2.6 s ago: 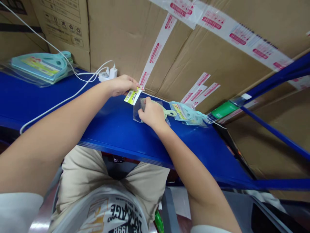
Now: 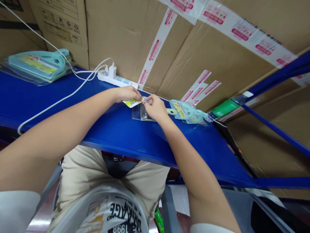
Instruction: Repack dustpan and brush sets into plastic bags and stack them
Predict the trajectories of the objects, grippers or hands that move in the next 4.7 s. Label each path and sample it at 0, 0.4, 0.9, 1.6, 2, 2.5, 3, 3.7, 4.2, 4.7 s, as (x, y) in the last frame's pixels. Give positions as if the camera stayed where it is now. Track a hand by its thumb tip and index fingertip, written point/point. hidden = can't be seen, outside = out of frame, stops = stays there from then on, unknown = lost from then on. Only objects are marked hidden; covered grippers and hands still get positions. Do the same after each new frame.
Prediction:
yellow and white label card: (133, 103) (133, 104) (132, 104) (139, 110) (140, 108) (142, 108) (144, 108) (147, 108) stops
left hand: (141, 102)/(143, 102) (141, 104)/(146, 103) (141, 106)/(143, 105) (145, 107)/(150, 102) (144, 108)/(146, 99) (144, 108)/(143, 97) (145, 110)/(144, 100) (147, 108)/(143, 99) (151, 104)/(143, 96) (149, 108)/(143, 97)
right hand: (145, 104)/(144, 102) (145, 103)/(144, 102) (146, 105)/(147, 102) (147, 103)/(146, 101) (147, 104)/(146, 102) (147, 104)/(146, 101) (147, 103)/(146, 101) (172, 103)/(173, 103) (174, 104)/(173, 103) (172, 105)/(171, 106)

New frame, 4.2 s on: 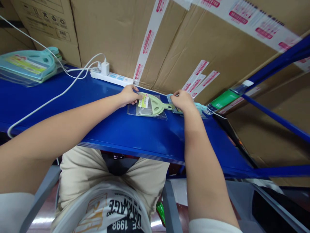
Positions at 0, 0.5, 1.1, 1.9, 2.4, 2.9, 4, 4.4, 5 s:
yellow and white label card: (143, 101) (144, 103) (147, 103) stops
left hand: (146, 100)/(139, 92) (145, 105)/(138, 93) (144, 106)/(140, 93) (143, 104)/(142, 92) (141, 103)/(142, 94) (143, 105)/(144, 97) (136, 107)/(139, 96) stops
right hand: (170, 98)/(169, 98) (169, 100)/(168, 101) (167, 101)/(167, 103) (164, 103)/(165, 104) (164, 103)/(163, 104) (163, 103)/(161, 105) (165, 105)/(164, 105) (169, 109)/(167, 103) (169, 109)/(168, 105)

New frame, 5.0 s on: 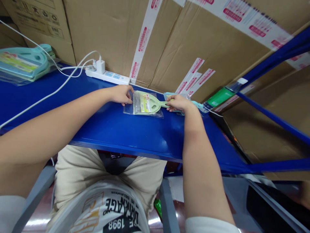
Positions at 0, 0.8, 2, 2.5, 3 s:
yellow and white label card: (145, 103) (148, 102) (143, 84) (38, 48) outside
bagged green dustpan and brush set: (148, 104) (151, 103) (145, 85) (38, 51) outside
left hand: (132, 106)/(135, 95) (126, 89)/(125, 86) (121, 76)/(122, 69) outside outside
right hand: (165, 108)/(164, 103) (166, 104)/(165, 99) (166, 85)/(167, 82) (83, 46)/(78, 40) unknown

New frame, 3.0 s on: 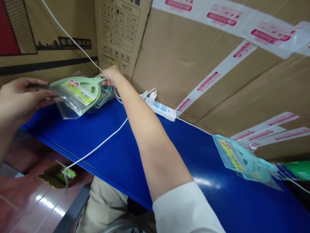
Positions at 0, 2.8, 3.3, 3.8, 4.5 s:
yellow and white label card: (79, 92) hidden (94, 90) stops
bagged green dustpan and brush set: (80, 94) hidden (94, 88) (115, 92) (115, 92)
bagged blue dustpan and brush set: (238, 157) (237, 152) (237, 151) (230, 148) (185, 144)

